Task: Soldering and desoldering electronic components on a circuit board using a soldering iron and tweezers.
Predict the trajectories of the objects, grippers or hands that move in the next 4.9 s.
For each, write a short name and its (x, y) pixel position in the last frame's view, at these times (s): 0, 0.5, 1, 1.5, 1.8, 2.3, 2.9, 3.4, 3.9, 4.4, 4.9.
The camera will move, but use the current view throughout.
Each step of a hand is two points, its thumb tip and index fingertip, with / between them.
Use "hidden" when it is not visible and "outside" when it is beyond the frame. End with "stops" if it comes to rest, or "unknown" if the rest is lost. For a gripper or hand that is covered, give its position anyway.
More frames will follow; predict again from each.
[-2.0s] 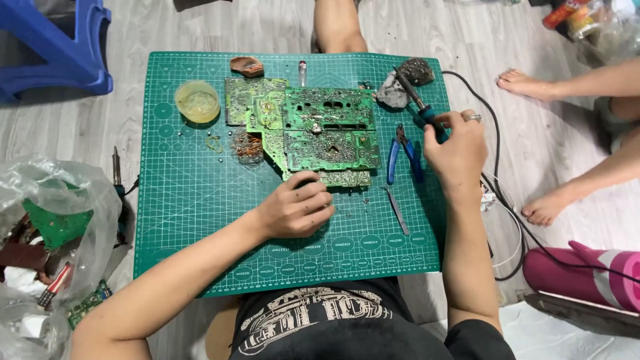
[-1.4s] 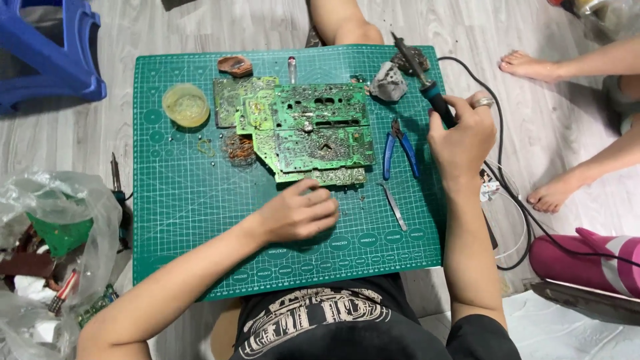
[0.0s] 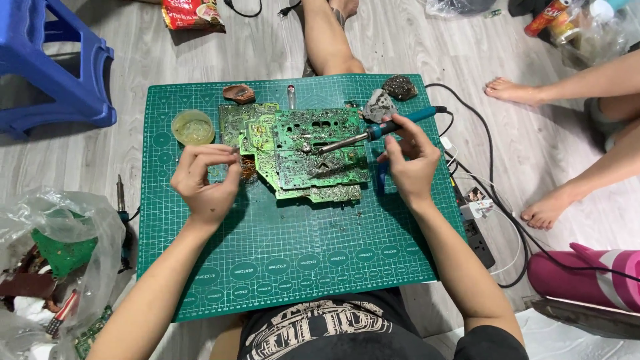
teal-handled soldering iron: (380, 130) (390, 131) (386, 134) (384, 144) (379, 148) (378, 151) (405, 139) (400, 139) stops
curved metal tweezers: (230, 152) (236, 142) (264, 148) (272, 149) (275, 147) (280, 147) stops
left hand: (232, 150)/(235, 160) (240, 148)/(253, 134) (255, 151)/(267, 148) (271, 151)/(278, 144) (273, 150)/(280, 142) (278, 151)/(283, 146) stops
right hand: (388, 135)/(391, 114) (407, 120)/(413, 110) (397, 126)/(396, 130) (391, 129)/(392, 138) (384, 134)/(388, 143) (383, 138)/(390, 149) (414, 123)/(412, 134) (406, 123)/(404, 134) stops

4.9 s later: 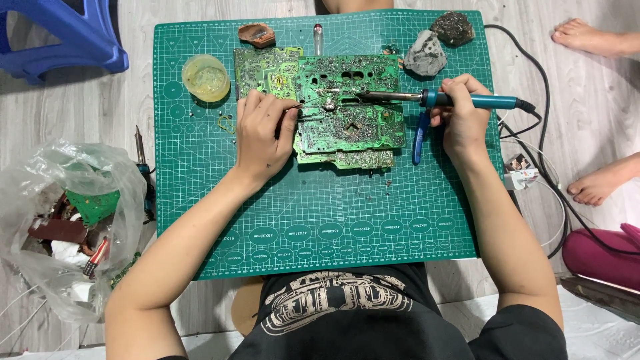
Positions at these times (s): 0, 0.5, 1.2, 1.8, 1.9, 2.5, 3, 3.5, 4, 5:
teal-handled soldering iron: (435, 99) (447, 96) (474, 112) (477, 112) (477, 112) (454, 80) (438, 89) (439, 88) (443, 94) (441, 95)
curved metal tweezers: (299, 105) (299, 105) (296, 102) (297, 102) (297, 102) (295, 99) (276, 90) (272, 86) (271, 88) (279, 98)
green slotted circuit board: (351, 103) (351, 103) (351, 103) (351, 103) (351, 103) (351, 103) (351, 103) (353, 104) (360, 124) (359, 125)
light green angled circuit board: (298, 138) (298, 138) (298, 138) (298, 138) (298, 138) (298, 138) (298, 138) (287, 125) (297, 145) (296, 143)
left hand: (296, 107)/(301, 108) (296, 107)/(301, 107) (294, 106)/(295, 102) (294, 107)/(295, 103) (294, 107)/(295, 103) (290, 103)/(296, 101) (268, 93)/(277, 96) (260, 89)/(273, 97) (257, 91)/(268, 96) (268, 97)/(277, 104)
right hand: (447, 81)/(445, 95) (459, 70)/(455, 89) (496, 63)/(484, 101) (490, 66)/(482, 100) (490, 66)/(483, 100) (480, 70)/(464, 75) (463, 79)/(446, 83) (468, 77)/(450, 82) stops

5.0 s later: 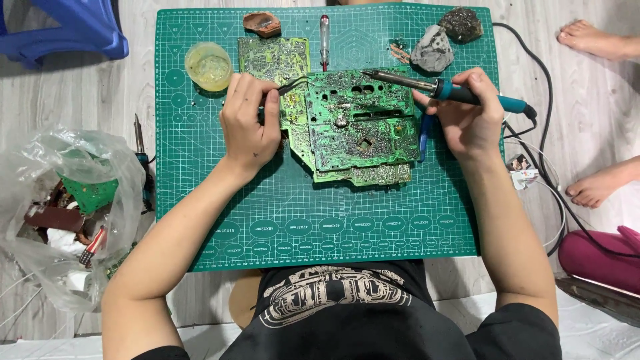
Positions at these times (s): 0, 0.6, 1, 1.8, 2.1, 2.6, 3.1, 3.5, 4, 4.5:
teal-handled soldering iron: (446, 91) (456, 92) (461, 79) (461, 62) (462, 64) (486, 49) (454, 55) (448, 55) (444, 58) (450, 63)
curved metal tweezers: (284, 89) (282, 90) (284, 95) (200, 43) (276, 107) (263, 66) (263, 6) (251, 1) (268, 12) (344, 36)
reddish-brown stone piece: (262, 23) (262, 23) (262, 23) (262, 23) (262, 23) (262, 23) (262, 23) (263, 22) (271, 18) (349, 53)
left hand: (273, 87)/(281, 95) (271, 90)/(275, 94) (281, 99)/(283, 95) (200, 54)/(208, 56) (277, 110)/(281, 100) (257, 72)/(261, 61) (262, 30)/(260, 27) (262, 27)/(244, 12) (282, 13)/(266, 10) (351, 63)/(339, 43)
right hand: (477, 73)/(457, 79) (479, 72)/(465, 81) (478, 60)/(473, 75) (478, 63)/(475, 58) (482, 62)/(473, 59) (519, 55)/(498, 40) (483, 61)/(469, 45) (477, 54)/(461, 43) (472, 57)/(454, 45) (480, 60)/(463, 49)

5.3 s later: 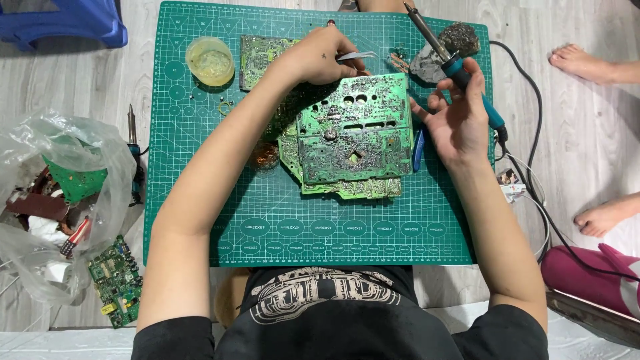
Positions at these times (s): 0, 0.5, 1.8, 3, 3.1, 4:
teal-handled soldering iron: (456, 69) (449, 71) (465, 89) (439, 108) (440, 108) (452, 104)
curved metal tweezers: (352, 56) (268, 65) (281, 98) (283, 99) (284, 100) (289, 90)
left hand: (355, 75)/(363, 66) (266, 68)/(260, 67) (274, 99)/(280, 97) (289, 97)/(280, 93) (289, 97)/(282, 93) (286, 92)/(285, 85)
right hand: (481, 76)/(469, 58) (469, 75)/(460, 59) (507, 77)/(474, 81) (466, 86)/(453, 98) (466, 86)/(453, 98) (485, 80)/(466, 94)

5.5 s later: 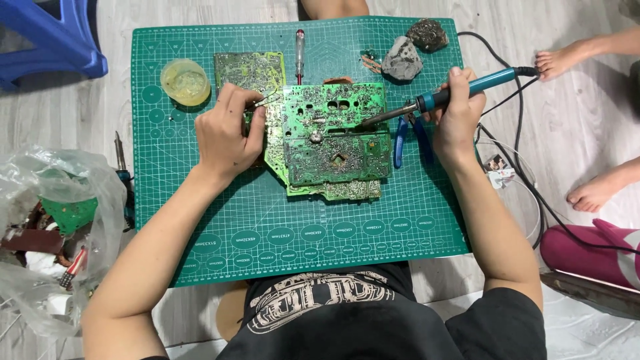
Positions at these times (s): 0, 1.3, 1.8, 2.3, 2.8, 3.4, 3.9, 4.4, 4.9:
teal-handled soldering iron: (434, 101) (441, 97) (441, 97) (444, 100) (449, 74) (435, 69) (427, 70) stops
curved metal tweezers: (262, 102) (262, 104) (263, 105) (264, 105) (265, 106) (263, 107) (262, 107) (265, 107) (275, 136)
left hand: (260, 105)/(258, 97) (258, 108)/(257, 100) (259, 109)/(258, 101) (261, 110)/(260, 102) (261, 109)/(261, 103) (264, 111)/(262, 103) (259, 111)/(261, 104) (264, 111)/(263, 105) (291, 141)/(292, 135)
right hand: (458, 70)/(450, 89) (471, 67)/(461, 84) (470, 67)/(459, 85) (472, 66)/(458, 88) (482, 62)/(460, 76) (457, 69)/(446, 79) (455, 72)/(442, 82) (457, 77)/(440, 85) (445, 78)/(448, 83)

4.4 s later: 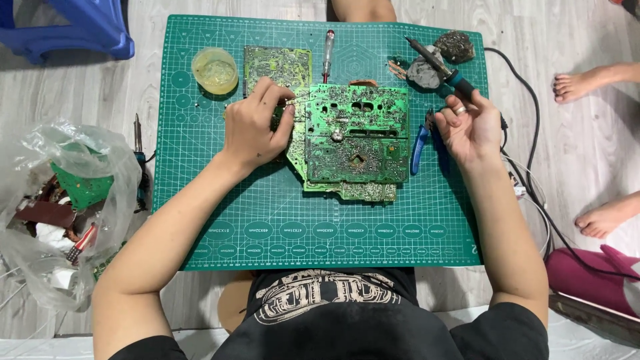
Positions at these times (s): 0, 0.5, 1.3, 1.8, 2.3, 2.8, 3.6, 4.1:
curved metal tweezers: (293, 101) (300, 130) (301, 155) stops
small white container: hidden hidden hidden hidden hidden (70, 178) (354, 166) (343, 168)
left hand: (291, 105)/(291, 98) (315, 136)/(316, 130) (247, 280)/(243, 286) (191, 283)/(186, 285) (166, 237)/(160, 236) (91, 193)/(77, 164) (343, 170)/(346, 150) (343, 186)/(343, 147)
right hand: (478, 91)/(461, 97) (469, 89)/(471, 94) (478, 88)/(481, 91) (463, 86)/(468, 89) (458, 87)/(460, 90) (454, 90)/(458, 89) (358, 172)/(367, 153) (345, 183)/(344, 182)

